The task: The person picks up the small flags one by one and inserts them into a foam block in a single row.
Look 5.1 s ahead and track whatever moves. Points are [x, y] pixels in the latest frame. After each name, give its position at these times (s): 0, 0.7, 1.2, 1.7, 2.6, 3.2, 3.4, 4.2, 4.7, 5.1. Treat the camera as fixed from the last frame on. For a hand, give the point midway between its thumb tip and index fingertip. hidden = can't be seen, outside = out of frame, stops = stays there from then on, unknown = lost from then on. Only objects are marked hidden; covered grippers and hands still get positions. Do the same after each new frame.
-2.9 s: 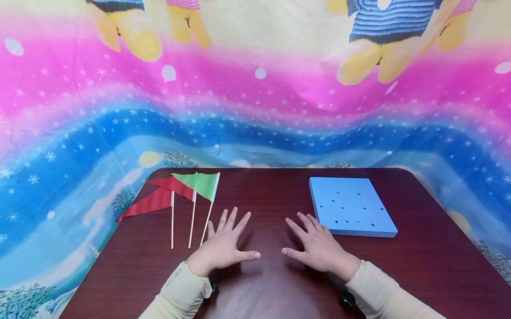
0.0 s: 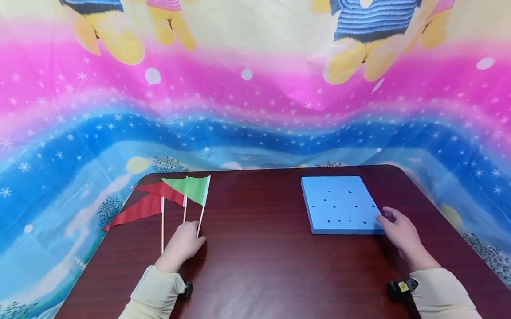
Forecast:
green pennant flag on wooden stick: [200, 193] [201, 193] [201, 192] [201, 193] [198, 186] [198, 183] [203, 175] [207, 172] [205, 159] [205, 159]
blue foam block with holes: [341, 205] [341, 205] [341, 205] [341, 205] [339, 203] [322, 204] [318, 204] [304, 204] [294, 205] [289, 204]
left hand: [202, 236] [200, 232] [199, 237] [197, 236] [199, 233] [201, 232] [202, 232] [207, 225] [210, 221] [216, 211]
right hand: [385, 212] [388, 214] [388, 215] [388, 216] [385, 218] [365, 216] [358, 216] [342, 217] [331, 216] [327, 216]

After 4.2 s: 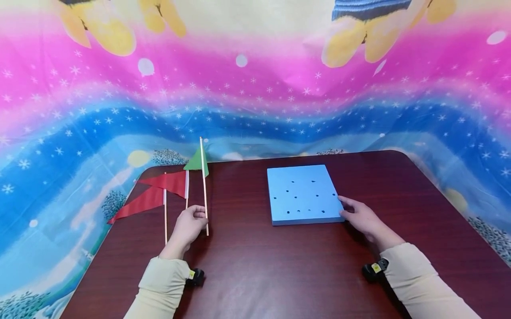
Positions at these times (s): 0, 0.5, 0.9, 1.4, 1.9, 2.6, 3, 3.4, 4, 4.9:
green pennant flag on wooden stick: [205, 164] [203, 151] [202, 152] [198, 139] [216, 136] [239, 134] [244, 136] [247, 134] [248, 135] [251, 130]
blue foam block with holes: [304, 194] [294, 195] [289, 194] stops
left hand: [208, 217] [211, 212] [217, 202] [227, 191] [242, 187] [258, 186] [260, 187] stops
right hand: [343, 205] [332, 205] [328, 205] stops

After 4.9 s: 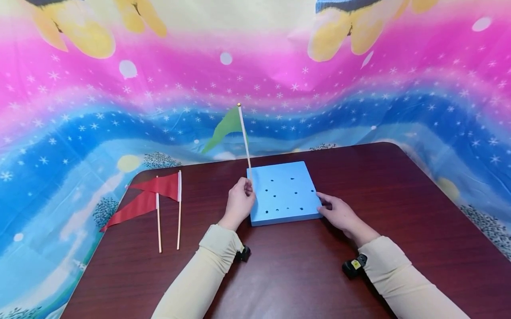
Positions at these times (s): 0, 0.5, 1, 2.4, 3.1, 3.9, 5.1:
green pennant flag on wooden stick: [240, 129] [238, 139] stops
left hand: [255, 189] [253, 190] [249, 191] [201, 197] [183, 205] [181, 211] [182, 212]

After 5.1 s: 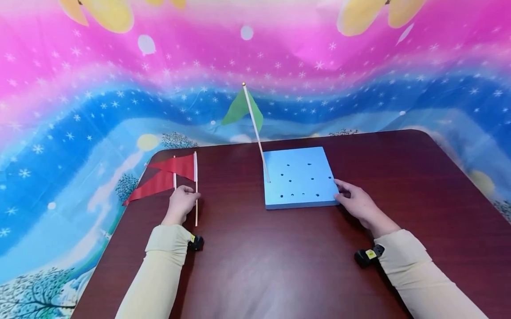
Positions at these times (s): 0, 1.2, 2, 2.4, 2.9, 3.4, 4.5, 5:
red pennant flag on wooden stick: [189, 170] [189, 172] [190, 172] [194, 170] [192, 160] [181, 144] [198, 117] [219, 100]
left hand: [198, 194] [198, 198] [197, 203] [192, 202] [196, 190] [195, 175] [221, 156] [239, 150]

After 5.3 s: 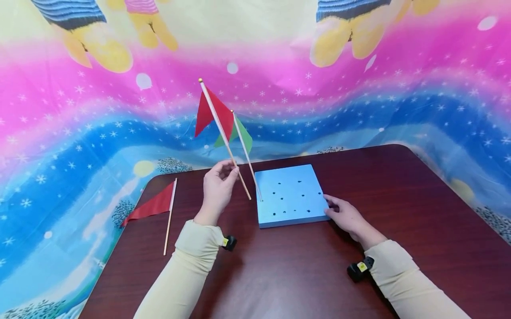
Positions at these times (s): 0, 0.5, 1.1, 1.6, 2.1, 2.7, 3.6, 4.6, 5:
red pennant flag on wooden stick: [220, 121] [249, 120] [268, 131] [269, 134] [268, 138] [275, 141] [270, 141] stops
left hand: [239, 166] [262, 167] [280, 172] [280, 174] [279, 176] [283, 179] [265, 177] [220, 181] [204, 186]

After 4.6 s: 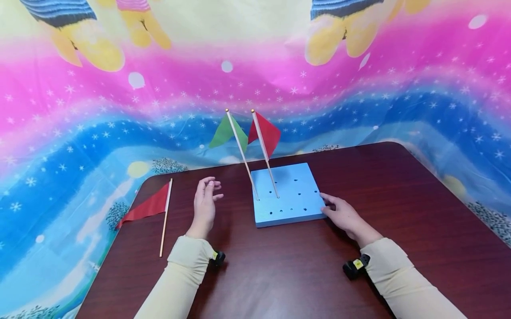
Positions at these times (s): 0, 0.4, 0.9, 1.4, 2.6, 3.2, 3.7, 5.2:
red pennant flag on wooden stick: [157, 204] [157, 204] [157, 204] [157, 204] [157, 204] [157, 204] [158, 205] [172, 194]
left hand: [215, 181] [200, 186] [180, 197] [164, 203] [153, 220] [162, 228] [166, 234] [175, 217]

